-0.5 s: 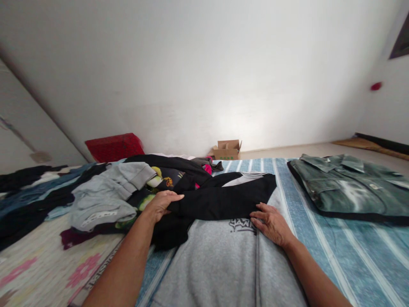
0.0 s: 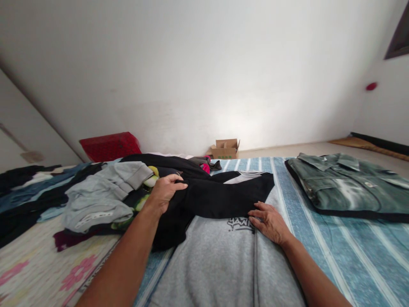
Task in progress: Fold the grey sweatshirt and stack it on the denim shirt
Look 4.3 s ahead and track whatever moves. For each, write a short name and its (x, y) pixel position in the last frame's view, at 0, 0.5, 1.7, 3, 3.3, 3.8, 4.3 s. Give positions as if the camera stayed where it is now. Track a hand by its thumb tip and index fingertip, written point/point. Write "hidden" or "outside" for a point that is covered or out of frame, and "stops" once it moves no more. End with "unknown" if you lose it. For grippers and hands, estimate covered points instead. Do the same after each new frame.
grey sweatshirt with black sleeves: (227, 235) (232, 238) (233, 240) (235, 244) (234, 239) (235, 228) (235, 219)
left hand: (189, 186)/(184, 181) (246, 232)/(245, 231) (266, 286)/(267, 283) (257, 243)/(257, 226) (266, 256)/(256, 226) (263, 236)/(260, 220) (260, 189)/(260, 185)
right hand: (251, 218)/(248, 214) (253, 215)/(249, 217) (272, 198)/(269, 192) (269, 206)/(266, 196) (268, 205)/(265, 196) (267, 205)/(263, 196) (266, 204)/(261, 196)

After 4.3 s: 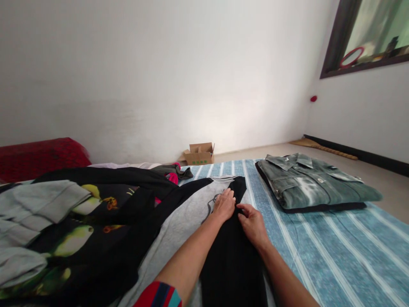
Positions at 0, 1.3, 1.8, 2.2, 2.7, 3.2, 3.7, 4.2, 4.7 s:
grey sweatshirt with black sleeves: (208, 239) (211, 262) (209, 268) (205, 277) (200, 276) (199, 279) (200, 284) (199, 280) (201, 276)
left hand: (234, 198)/(234, 194) (245, 204)/(242, 197) (252, 224)/(244, 210) (256, 232)/(245, 213) (257, 237)/(242, 215) (265, 246)/(244, 216) (267, 250)/(245, 215) (265, 250)/(245, 215) (264, 247)/(245, 215)
right hand: (240, 216)/(235, 207) (249, 218)/(241, 216) (252, 260)/(248, 255) outside/(255, 285) outside outside outside outside outside/(235, 292)

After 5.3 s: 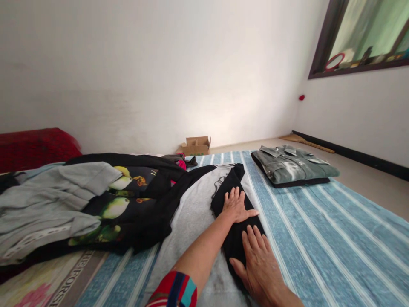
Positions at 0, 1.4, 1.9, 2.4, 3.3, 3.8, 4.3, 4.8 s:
grey sweatshirt with black sleeves: (212, 230) (212, 216) (214, 214) (216, 220) (208, 238) (206, 237) (204, 237) (198, 237)
left hand: (259, 211)/(242, 192) (245, 182)/(236, 176) (246, 177)/(235, 172) (242, 183)/(236, 180) (158, 231)/(153, 214) (147, 226)/(144, 220) (142, 219)/(144, 219) (155, 221)/(159, 219)

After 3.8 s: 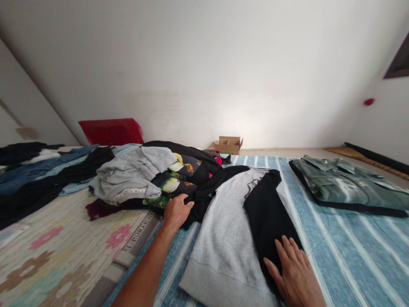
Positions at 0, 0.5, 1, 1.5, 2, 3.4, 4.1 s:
grey sweatshirt with black sleeves: (238, 227) (237, 226) (236, 223) (234, 218) (245, 207) (267, 233) (265, 233)
left hand: (191, 201)/(188, 196) (190, 195)/(190, 195) (202, 199)/(203, 198) (201, 224)/(195, 230) (210, 244)/(211, 243) (251, 257)/(250, 255) (231, 288)/(237, 279)
right hand: (265, 263)/(276, 242) (266, 264)/(275, 245) (207, 214)/(220, 197) (215, 183)/(216, 182) (246, 135)/(242, 134) (298, 169)/(296, 169) (307, 195)/(308, 193)

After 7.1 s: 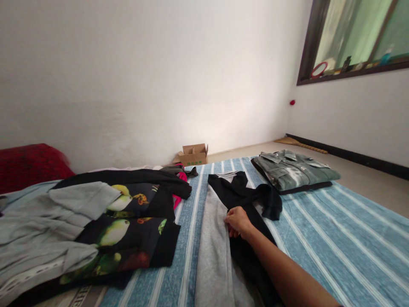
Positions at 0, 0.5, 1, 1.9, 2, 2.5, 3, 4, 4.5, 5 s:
grey sweatshirt with black sleeves: (238, 237) (237, 230) (236, 225) (237, 218) (236, 217) (236, 216) (235, 215) (236, 223) stops
right hand: (226, 223)/(225, 222) (227, 223)/(225, 222) (226, 224)/(225, 224) (225, 222)/(226, 228) (225, 222)/(226, 227) (225, 221)/(225, 226) (225, 221)/(224, 225) (266, 207)/(274, 206) (306, 186)/(305, 186) (309, 191)/(307, 194)

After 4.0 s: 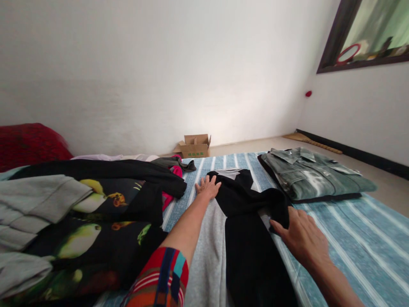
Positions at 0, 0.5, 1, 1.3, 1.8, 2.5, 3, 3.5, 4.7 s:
grey sweatshirt with black sleeves: (235, 232) (235, 232) (235, 231) (235, 233) (236, 237) (235, 240) (235, 238) (236, 239) (236, 232)
left hand: (220, 182)/(215, 177) (221, 181)/(214, 176) (224, 183)/(214, 176) (233, 194)/(229, 189) (245, 211)/(231, 191) (246, 221)/(232, 189) (247, 212)/(235, 191) unknown
right hand: (276, 220)/(285, 219) (336, 202)/(334, 201) (335, 205)/(331, 208) (322, 208)/(320, 198) (328, 207)/(327, 197) (296, 207)/(291, 180) (314, 176)/(313, 156) (332, 174)/(332, 160) (218, 259)/(210, 232)

